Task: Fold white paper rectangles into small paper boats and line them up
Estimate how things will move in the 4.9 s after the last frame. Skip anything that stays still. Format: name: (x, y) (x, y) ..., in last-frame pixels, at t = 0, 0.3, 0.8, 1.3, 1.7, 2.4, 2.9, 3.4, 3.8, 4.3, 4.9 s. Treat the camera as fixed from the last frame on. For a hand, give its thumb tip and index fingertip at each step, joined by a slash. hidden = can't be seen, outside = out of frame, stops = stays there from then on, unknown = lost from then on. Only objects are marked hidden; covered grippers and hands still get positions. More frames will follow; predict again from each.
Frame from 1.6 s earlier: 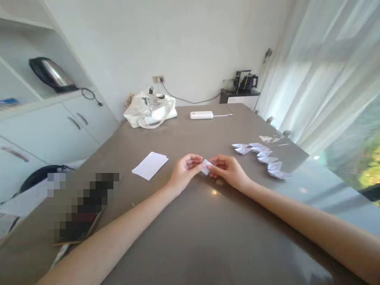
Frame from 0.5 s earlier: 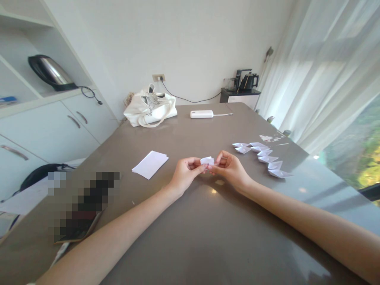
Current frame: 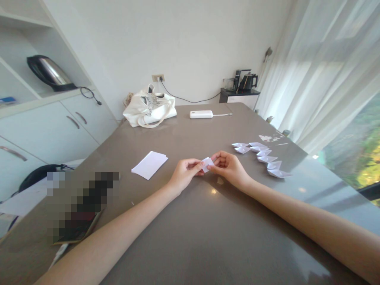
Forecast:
small folded white paper: (207, 164) (206, 163) (206, 162) (204, 168) (205, 168) (205, 175) stops
left hand: (207, 163)/(209, 166) (206, 163)/(209, 164) (206, 161)/(208, 165) (205, 162)/(207, 165) (204, 161)/(205, 166) (206, 179)/(206, 179) (203, 176)/(203, 176) (202, 171)/(202, 174) stops
right hand: (207, 168)/(211, 162) (208, 164)/(207, 167) (208, 163)/(210, 168) (204, 173)/(206, 178) (203, 175)/(209, 180) (210, 178)/(207, 179) (210, 176)/(208, 178) (209, 173)/(210, 175) (210, 170)/(211, 173) stops

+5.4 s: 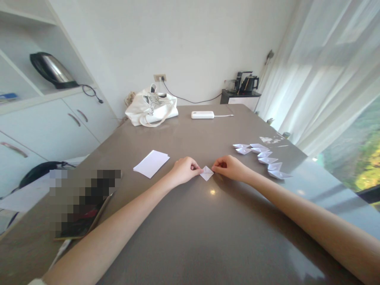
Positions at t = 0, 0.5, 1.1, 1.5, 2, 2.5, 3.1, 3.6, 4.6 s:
left hand: (204, 171)/(201, 172) (204, 170)/(201, 173) (204, 170)/(201, 172) (202, 171)/(195, 166) (203, 171)/(197, 170) (201, 171)/(199, 170) (205, 174)/(203, 170) (206, 169)/(204, 171) (205, 171)/(200, 174)
right hand: (213, 169)/(214, 174) (217, 172)/(215, 175) (210, 169)/(212, 171) (210, 170)/(213, 170) (215, 170)/(207, 174) (213, 169)/(209, 167) (210, 171)/(209, 172) (214, 169)/(211, 171) (210, 173)/(215, 175)

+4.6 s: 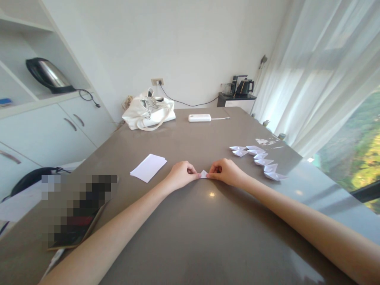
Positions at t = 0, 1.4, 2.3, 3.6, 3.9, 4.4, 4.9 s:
left hand: (202, 175)/(197, 178) (188, 174)/(200, 180) (206, 179)/(209, 175) (209, 173)/(206, 170) (209, 174)/(208, 172) (212, 182)/(209, 170) (207, 172)/(208, 173)
right hand: (207, 176)/(211, 178) (222, 173)/(210, 180) (214, 177)/(208, 176) (206, 173)/(208, 171) (207, 174)/(208, 171) (210, 172)/(215, 166) (207, 172)/(210, 171)

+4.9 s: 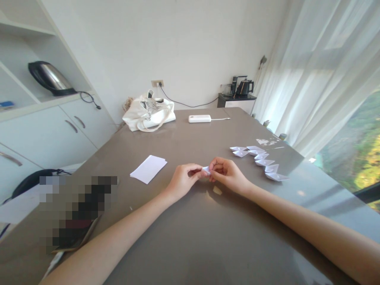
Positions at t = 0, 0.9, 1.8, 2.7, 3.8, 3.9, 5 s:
small folded white paper: (206, 170) (207, 175) (205, 180) (208, 169) (206, 173) (206, 173) (204, 167)
left hand: (208, 173)/(209, 174) (210, 175)/(207, 179) (210, 174)/(207, 179) (205, 171)/(208, 172) (206, 172)/(207, 174) (206, 171)/(207, 173) (200, 164)/(198, 167)
right hand: (208, 173)/(211, 172) (207, 172)/(208, 176) (204, 179)/(210, 186) (208, 171)/(212, 180) (208, 171)/(209, 174) (208, 171)/(209, 173) (210, 167)/(211, 169)

